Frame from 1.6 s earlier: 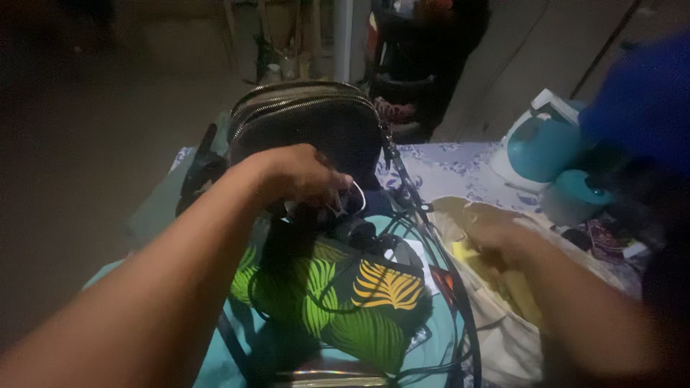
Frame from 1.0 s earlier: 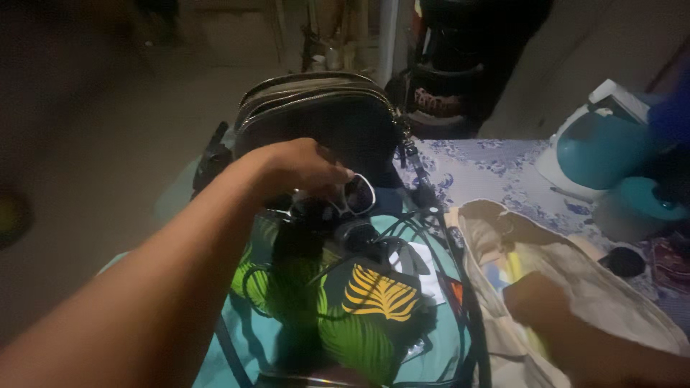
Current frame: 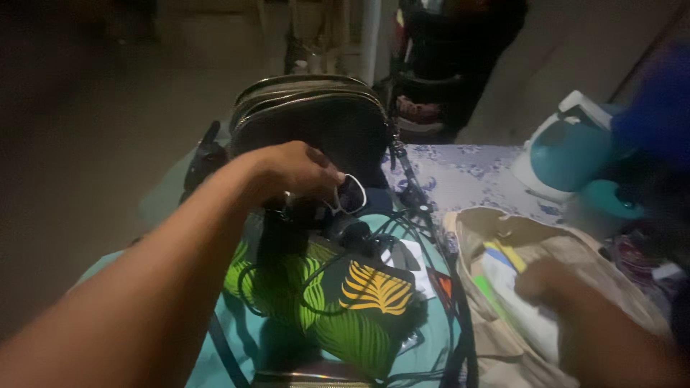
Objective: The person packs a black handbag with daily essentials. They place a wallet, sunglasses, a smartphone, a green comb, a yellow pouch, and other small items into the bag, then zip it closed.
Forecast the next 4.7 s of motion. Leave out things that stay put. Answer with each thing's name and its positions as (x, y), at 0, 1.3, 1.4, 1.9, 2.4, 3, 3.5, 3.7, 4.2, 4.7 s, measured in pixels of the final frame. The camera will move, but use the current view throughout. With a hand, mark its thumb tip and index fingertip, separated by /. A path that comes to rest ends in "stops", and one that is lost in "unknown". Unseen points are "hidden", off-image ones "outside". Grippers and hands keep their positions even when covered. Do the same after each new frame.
yellow folded paper: (511, 259) (283, 200) (330, 217) (305, 202) (305, 202) (305, 202) (305, 202) (305, 202) (305, 202) (345, 214)
green comb: (485, 291) (485, 291) (485, 291) (485, 291) (485, 291) (485, 291) (485, 220) (476, 209) (327, 175) (368, 153)
white and blue packet: (517, 296) (379, 249) (354, 240) (343, 230) (332, 220) stops
beige cloth tote bag: (539, 296) (539, 296) (539, 296) (507, 301) (511, 259) (498, 264) (506, 256) (475, 249) stops
white-framed sunglasses: (330, 198) hidden hidden hidden (361, 191) (361, 191) (361, 191) hidden hidden hidden
left hand: (341, 181)/(337, 183) (363, 126)/(351, 123) (361, 122)/(340, 127) (391, 161)/(402, 150) (441, 295)/(455, 290) (421, 288)/(454, 299) (422, 253)/(456, 229) (395, 230)/(420, 200) (303, 145)/(315, 123) (316, 196)/(278, 166)
right hand: (547, 300)/(536, 290) (313, 231)/(334, 212) (330, 202)/(347, 184) (465, 256)/(450, 258) (470, 245)/(463, 245) (470, 244)/(466, 239) (504, 202)/(500, 192) (516, 168)/(510, 155) (379, 191)/(371, 178) (421, 169)/(407, 155)

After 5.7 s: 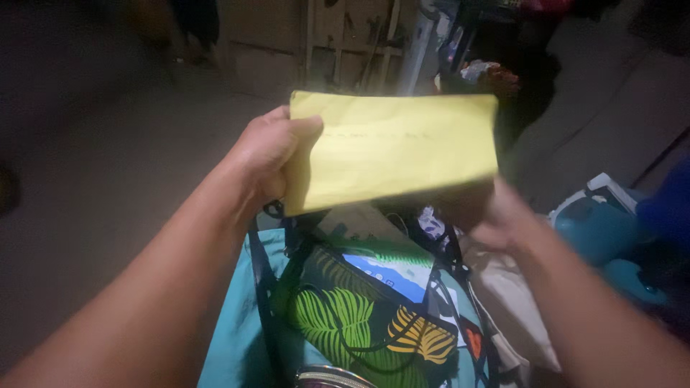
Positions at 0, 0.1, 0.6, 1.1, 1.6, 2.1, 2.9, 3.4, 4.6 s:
yellow folded paper: (394, 149) (382, 151) (390, 162) (417, 197) (411, 194) (419, 197) (401, 167) (401, 166) (420, 147)
left hand: (321, 122)/(322, 117) (314, 129)/(315, 124) (322, 112)/(341, 125) (354, 163)/(358, 165) (357, 177)/(366, 171) (370, 145)/(377, 134) (383, 171)/(387, 167) (388, 161)/(396, 152) (415, 136)/(395, 119)
right hand: (459, 157)/(433, 161) (496, 130)/(446, 153) (455, 162)/(438, 158) (472, 172)/(463, 176) (470, 191)/(463, 179) (408, 202)/(400, 201) (421, 150)/(397, 151) (423, 165)/(401, 144) (427, 146)/(426, 138)

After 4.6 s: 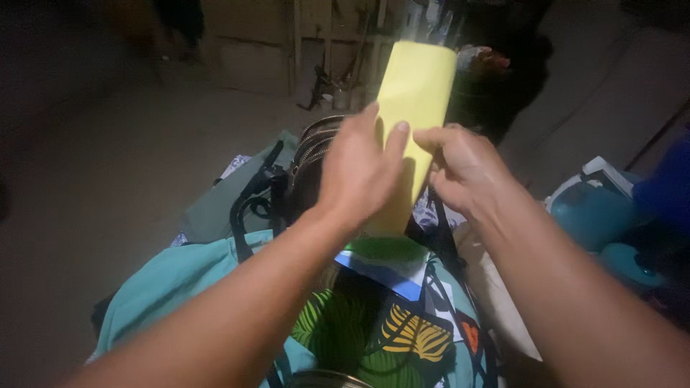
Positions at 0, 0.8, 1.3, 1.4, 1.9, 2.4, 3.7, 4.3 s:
yellow folded paper: (410, 135) (366, 120) (360, 125) (355, 130) (367, 133) (369, 192) (440, 58) (337, 156)
black zippered handbag: (318, 162) (318, 162) (318, 162) (318, 162) (318, 162) (318, 162) (363, 173) (343, 179)
left hand: (404, 124)/(384, 107) (328, 106)/(328, 101) (322, 85)/(321, 115) (347, 86)/(348, 107) (367, 93)/(371, 100) (295, 73)/(317, 89) (354, 212)/(363, 185) (311, 191)/(297, 172)
right hand: (418, 134)/(417, 126) (420, 148)/(400, 141) (409, 155)/(400, 126) (402, 153)/(391, 132) (376, 162)/(369, 181) (365, 202)/(356, 218) (409, 102)/(402, 81) (383, 168)/(371, 161)

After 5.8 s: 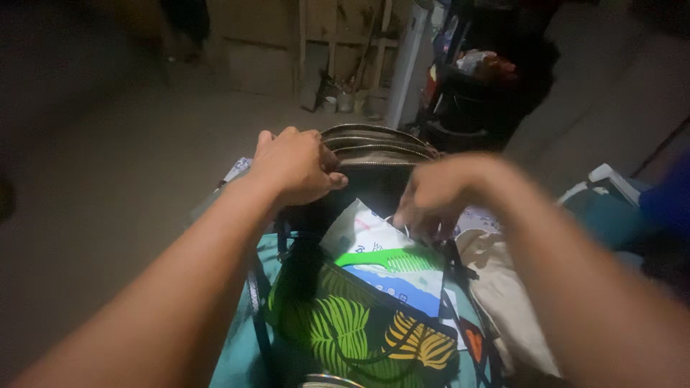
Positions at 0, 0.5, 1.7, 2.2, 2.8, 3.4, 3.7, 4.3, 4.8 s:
white and blue packet: (386, 257) (383, 204) (375, 148) (367, 157) hidden hidden hidden hidden hidden
black zippered handbag: (367, 178) (367, 176) (367, 184) (368, 183) (368, 187) (361, 189) stops
left hand: (345, 187)/(337, 174) (335, 186)/(330, 167) (332, 190)/(326, 179) (342, 198)/(332, 182) (350, 194)/(346, 170) (304, 156)/(300, 149) (304, 169)/(306, 160) (310, 174)/(301, 162) (297, 168)/(295, 163)
right hand: (401, 222)/(403, 218) (441, 183)/(431, 179) (422, 149)/(416, 139) (400, 158)/(394, 145) (376, 170)/(387, 159) (338, 172)/(331, 157) (337, 180)/(317, 168) (315, 192)/(312, 170) (323, 185)/(323, 169)

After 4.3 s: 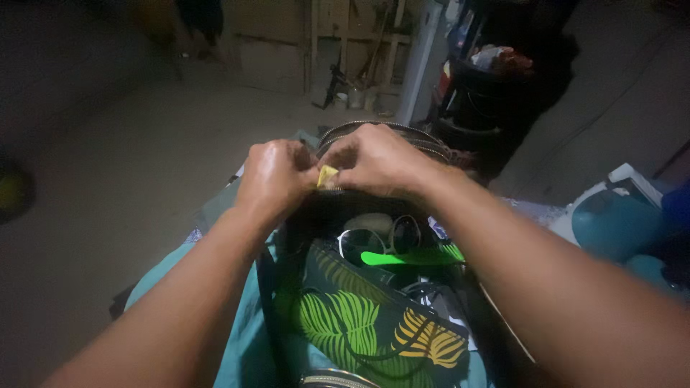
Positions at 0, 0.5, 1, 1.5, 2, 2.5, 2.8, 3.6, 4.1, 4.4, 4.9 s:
yellow folded paper: (327, 176) (329, 175) (330, 177) (342, 180) hidden hidden hidden hidden hidden hidden hidden
green comb: (412, 257) (412, 257) (412, 257) (412, 257) (412, 257) (412, 257) (412, 257) (465, 79) (461, 89) (437, 113) (393, 158)
black zippered handbag: (377, 192) (375, 188) (380, 189) (381, 188) (388, 178) (388, 180) (383, 174) (384, 182) stops
left hand: (323, 171)/(314, 160) (310, 165)/(308, 161) (313, 165)/(306, 162) (338, 166)/(332, 149) (359, 191)/(371, 165) (355, 201)/(363, 187) (335, 174)/(350, 142) (347, 199)/(367, 191) (357, 207)/(363, 186) (383, 227)/(375, 185) (363, 228)/(364, 203)
right hand: (328, 190)/(325, 168) (336, 183)/(336, 167) (334, 185)/(336, 174) (364, 141)/(367, 138) (451, 151)/(429, 147) (455, 163)/(432, 159) (420, 238)/(402, 232) (469, 78)/(461, 64) (466, 97)/(459, 76) (448, 117)/(448, 96) (400, 162)/(402, 147)

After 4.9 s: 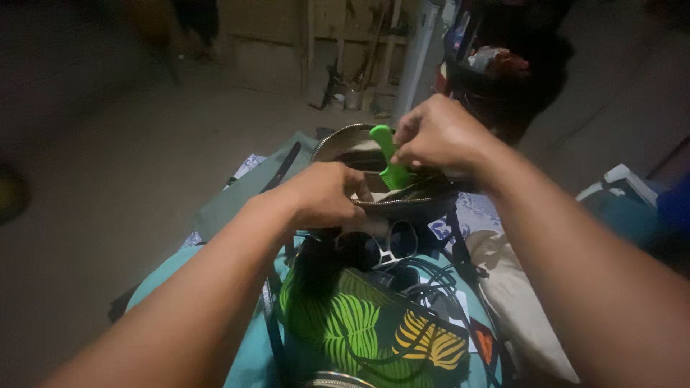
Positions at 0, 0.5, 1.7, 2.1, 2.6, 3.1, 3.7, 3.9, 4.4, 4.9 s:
leaf-print pouch: (374, 328) (374, 328) (374, 328) (374, 328) (373, 330) (407, 302) (389, 346) (382, 341) stops
white-framed sunglasses: (377, 245) (377, 245) (377, 245) (377, 245) (377, 245) (377, 245) (377, 245) (377, 245) (367, 260) (399, 238)
left hand: (361, 229)/(362, 203) (352, 214)/(363, 198) (366, 211)/(347, 173) (360, 178)/(341, 169) (363, 177)/(341, 164) (350, 176)/(337, 165) (344, 167)/(339, 157) (345, 168)/(339, 154) (347, 165)/(341, 151) (344, 167)/(335, 155)
right hand: (397, 162)/(399, 148) (404, 166)/(403, 151) (399, 163)/(394, 152) (443, 216)/(436, 213) (371, 300)/(354, 252) (408, 254)/(404, 245) (364, 309)/(352, 300) (359, 295)/(337, 274) (352, 249)/(334, 254) (334, 262)/(341, 253)

